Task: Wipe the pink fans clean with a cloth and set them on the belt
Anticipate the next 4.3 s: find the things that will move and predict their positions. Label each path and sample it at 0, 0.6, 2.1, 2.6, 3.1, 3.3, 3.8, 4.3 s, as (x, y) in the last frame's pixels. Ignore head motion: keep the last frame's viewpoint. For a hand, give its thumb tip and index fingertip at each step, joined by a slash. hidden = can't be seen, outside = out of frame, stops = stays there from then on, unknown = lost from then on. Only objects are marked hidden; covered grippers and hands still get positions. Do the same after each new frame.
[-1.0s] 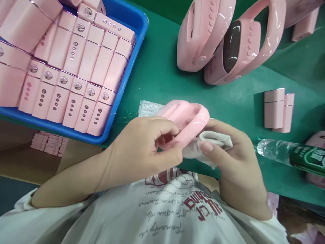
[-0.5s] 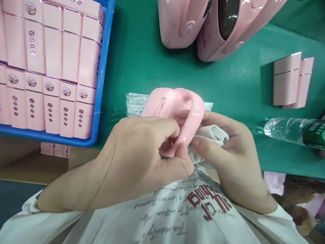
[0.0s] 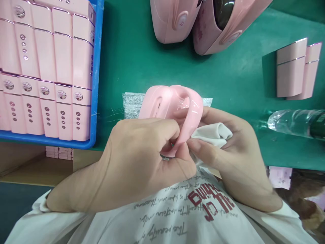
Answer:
white cloth: (212, 138) (207, 132) outside outside (262, 113) (248, 115) (240, 116) hidden
pink fan with handle: (172, 115) (171, 115) outside outside hidden hidden hidden hidden
pink stick with silver band: hidden hidden hidden hidden hidden outside hidden (154, 131)
right hand: (183, 143)/(186, 136) (184, 131)/(180, 130) outside unknown

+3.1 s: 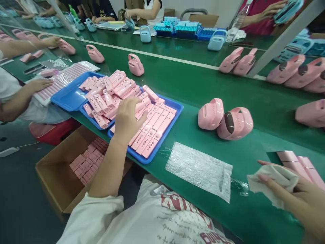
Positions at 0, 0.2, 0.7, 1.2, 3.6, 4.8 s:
white cloth: (272, 182) (265, 184) (255, 178) (238, 132) hidden (262, 152)
pink stick with silver band: hidden (142, 102) (162, 110) (210, 153) hidden hidden
pink stick with silver band: hidden hidden hidden hidden (173, 141) (210, 165)
left hand: (144, 113)/(143, 102) (141, 110)/(140, 103) (166, 113)/(164, 111) (195, 127)/(217, 148) (171, 138)/(169, 142) (205, 145)/(217, 164)
right hand: (255, 175)/(254, 169) (254, 175)/(250, 170) (258, 162)/(245, 159) (219, 153)/(216, 138) unknown

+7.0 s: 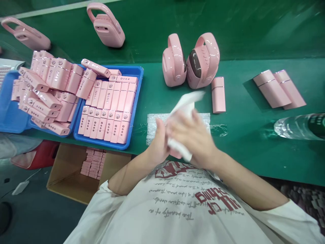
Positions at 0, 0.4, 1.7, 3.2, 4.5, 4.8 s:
white cloth: (183, 122) (212, 114) (251, 110) (185, 103) (265, 98) (259, 92)
pink fan with handle: (107, 27) (107, 27) (107, 27) (107, 27) (107, 27) (146, 20)
pink stick with silver band: (173, 139) (175, 130) (230, 107) (233, 104) stops
pink stick with silver band: hidden hidden (93, 85) (167, 128) (267, 93) (248, 101)
left hand: (164, 112)/(190, 120) (173, 113)/(190, 125) (98, 83)/(98, 90) (166, 106)/(177, 126) (161, 25)/(164, 16) (142, 17)/(144, 3)
right hand: (184, 145)/(169, 134) (228, 97)/(212, 96) (240, 90)/(257, 110) (185, 121)/(171, 114) (251, 91)/(264, 90) (255, 88)/(252, 93)

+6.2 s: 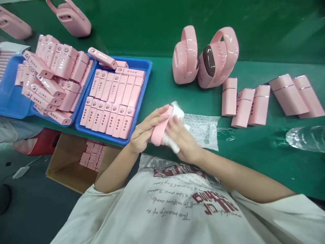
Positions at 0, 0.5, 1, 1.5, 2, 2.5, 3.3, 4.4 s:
white cloth: (174, 125) (191, 113) (214, 108) (221, 107) (217, 123) (191, 127) (221, 109) (232, 102)
pink fan with handle: (160, 127) (165, 125) (193, 127) (213, 137) (196, 118) (206, 110) (194, 114) (156, 32)
pink stick with silver band: (230, 96) (230, 96) (230, 96) (230, 96) (230, 96) (230, 96) (230, 96) (236, 89)
left hand: (154, 129)/(166, 118) (173, 154)/(151, 122) (181, 149)/(181, 122) (200, 159)/(196, 125) (199, 137)/(183, 110) (177, 105)/(198, 115) (169, 108)/(194, 118) (151, 57)/(127, 39)
right hand: (172, 140)/(169, 123) (196, 107)/(182, 105) (224, 111)/(194, 95) (219, 106)/(202, 113) (212, 131)/(206, 123) (183, 142)/(173, 136) (211, 107)/(196, 106) (230, 104)/(230, 98)

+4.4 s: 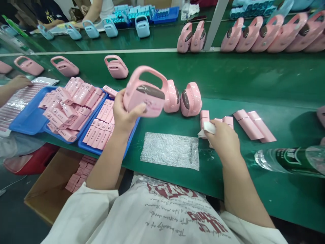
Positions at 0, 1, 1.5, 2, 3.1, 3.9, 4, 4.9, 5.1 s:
white cloth: (207, 129) (191, 77) (224, 77) (248, 114) (174, 131) (181, 130) (181, 137) (193, 130) (194, 131)
pink fan with handle: (145, 94) (149, 52) (181, 87) stops
pink fan with handle: (117, 68) (117, 68) (117, 68) (117, 61) (164, 151) (164, 145) (160, 142) (172, 143) (174, 143)
pink stick with silver band: (205, 120) (190, 93) stops
left hand: (143, 102)/(132, 91) (167, 83)/(156, 79) (147, 64)/(140, 55) (119, 60)/(120, 55) (153, 152)/(166, 147) (172, 164)/(153, 138) (168, 159)/(150, 136) (174, 162)/(162, 136) (176, 162)/(163, 135)
right hand: (206, 130)/(206, 125) (185, 77)/(187, 80) (214, 75)/(221, 73) (239, 106)/(238, 110) (173, 129)/(171, 139) (184, 134)/(172, 121) (176, 146)/(168, 125) (187, 129)/(180, 128) (189, 131)/(181, 126)

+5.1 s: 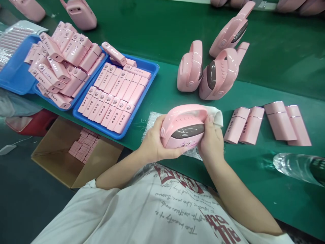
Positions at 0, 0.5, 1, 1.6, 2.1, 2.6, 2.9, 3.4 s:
white cloth: (214, 117) (192, 128) (188, 135) (182, 136) (180, 137) (183, 135) stops
pink fan with handle: (185, 128) (176, 121) (173, 122) (171, 122) (173, 124) stops
left hand: (185, 150)/(173, 116) (182, 143)/(168, 114) (179, 143)/(165, 116) (176, 140)/(163, 113) (176, 140)/(165, 114) (175, 141)/(164, 112) (179, 140)/(168, 114) (180, 140)/(167, 114)
right hand: (208, 115)/(196, 109) (185, 139)/(189, 118) (178, 145)/(181, 130) (174, 143)/(173, 133) (173, 143)/(170, 138) (176, 140)/(173, 137) (174, 142)/(171, 139) (171, 143)/(169, 136)

